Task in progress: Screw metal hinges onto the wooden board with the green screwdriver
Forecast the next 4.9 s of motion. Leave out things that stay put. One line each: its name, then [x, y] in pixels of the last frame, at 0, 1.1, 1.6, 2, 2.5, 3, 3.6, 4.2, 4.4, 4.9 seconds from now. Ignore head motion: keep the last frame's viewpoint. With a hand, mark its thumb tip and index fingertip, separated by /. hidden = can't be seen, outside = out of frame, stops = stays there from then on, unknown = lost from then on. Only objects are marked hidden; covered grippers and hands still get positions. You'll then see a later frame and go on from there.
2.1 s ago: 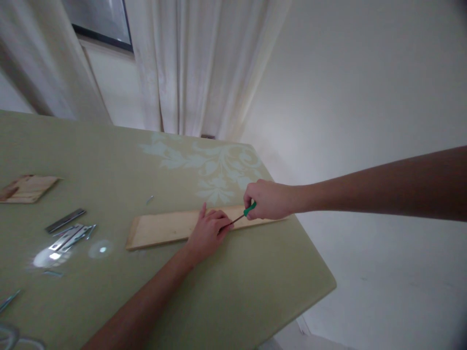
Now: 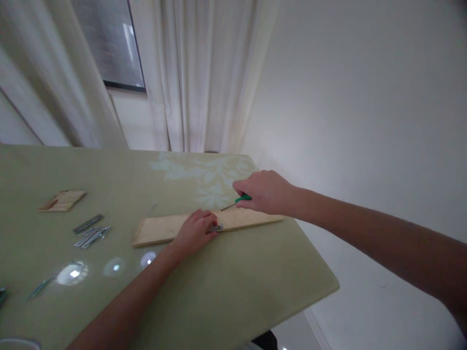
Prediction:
green-handled screwdriver: [239, 199] [227, 201] stops
right hand: [239, 205]/[241, 196] [225, 227]/[222, 219] [223, 230]/[223, 226] [221, 231]/[222, 231] [219, 232]/[221, 234] [219, 231]/[218, 231] stops

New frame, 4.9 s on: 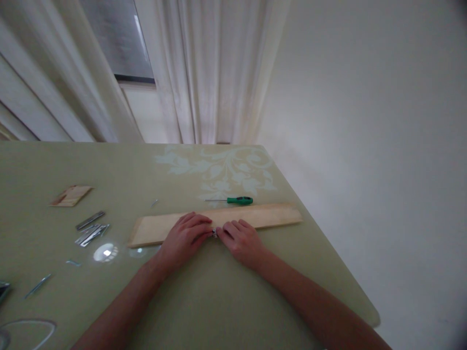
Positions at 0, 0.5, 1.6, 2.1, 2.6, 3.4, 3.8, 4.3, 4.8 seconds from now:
right hand: [220, 234]/[219, 232] [225, 236]/[226, 239] [226, 234]/[225, 232] [220, 233]/[222, 229] stops

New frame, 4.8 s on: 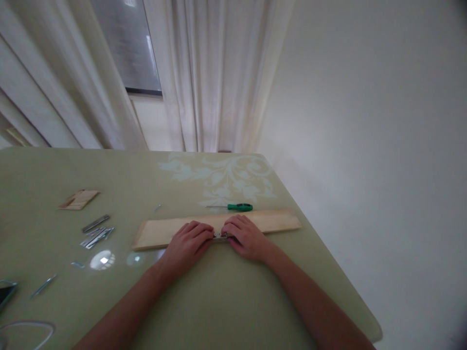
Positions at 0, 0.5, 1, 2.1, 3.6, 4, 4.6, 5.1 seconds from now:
green-handled screwdriver: [232, 206] [232, 206] [232, 206] [229, 197] [221, 208] [219, 209] stops
left hand: [211, 239]/[215, 237] [211, 240]/[215, 238] [211, 240]/[214, 239] [214, 235]/[217, 233] [214, 235]/[217, 234] [215, 235]/[216, 236] [217, 231]/[219, 238] [216, 231]/[218, 237]
right hand: [228, 240]/[222, 235] [221, 241]/[220, 243] [222, 241]/[222, 240] [225, 184]/[230, 185] [211, 211]/[210, 194] [210, 210]/[205, 196] [205, 209]/[215, 206] [206, 211]/[215, 206]

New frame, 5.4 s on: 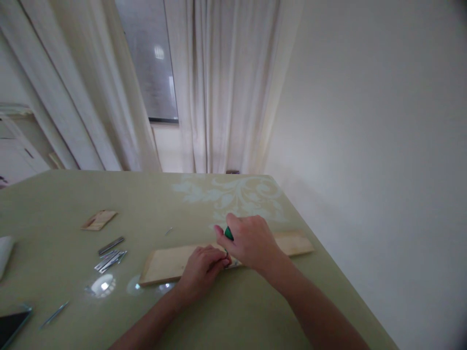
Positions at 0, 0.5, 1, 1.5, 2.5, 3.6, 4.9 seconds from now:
green-handled screwdriver: [228, 235] [232, 235] [232, 237] [228, 237] [228, 238] [230, 239] [240, 240]
right hand: [218, 226]/[231, 229] [218, 221]/[226, 228] [214, 238]/[232, 243] [208, 238]/[223, 248] [214, 217]/[221, 227] [213, 238]/[223, 244] [233, 245]/[246, 234]

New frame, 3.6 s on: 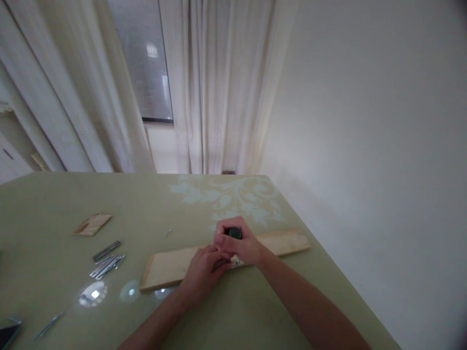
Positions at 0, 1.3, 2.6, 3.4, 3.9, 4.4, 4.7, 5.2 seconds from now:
green-handled screwdriver: [233, 239] [242, 240] [238, 246] [239, 242] [236, 247] [238, 247] stops
right hand: [217, 238]/[227, 245] [236, 245]/[248, 234] [239, 248]/[246, 242] [235, 249]/[249, 240] [237, 248]/[243, 245] [236, 259]/[242, 257] unknown

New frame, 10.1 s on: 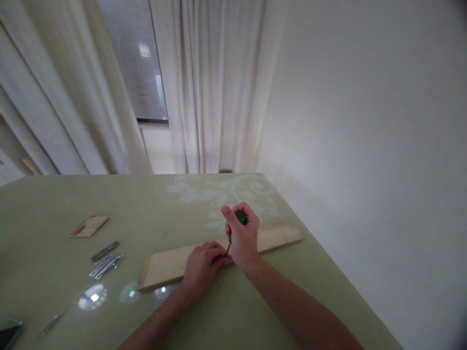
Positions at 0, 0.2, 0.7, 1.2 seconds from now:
green-handled screwdriver: [236, 227] [230, 234] [229, 240] [230, 230]
right hand: [223, 206]/[232, 218] [215, 234]/[226, 249] [224, 213]/[226, 234] [212, 214]/[218, 220]

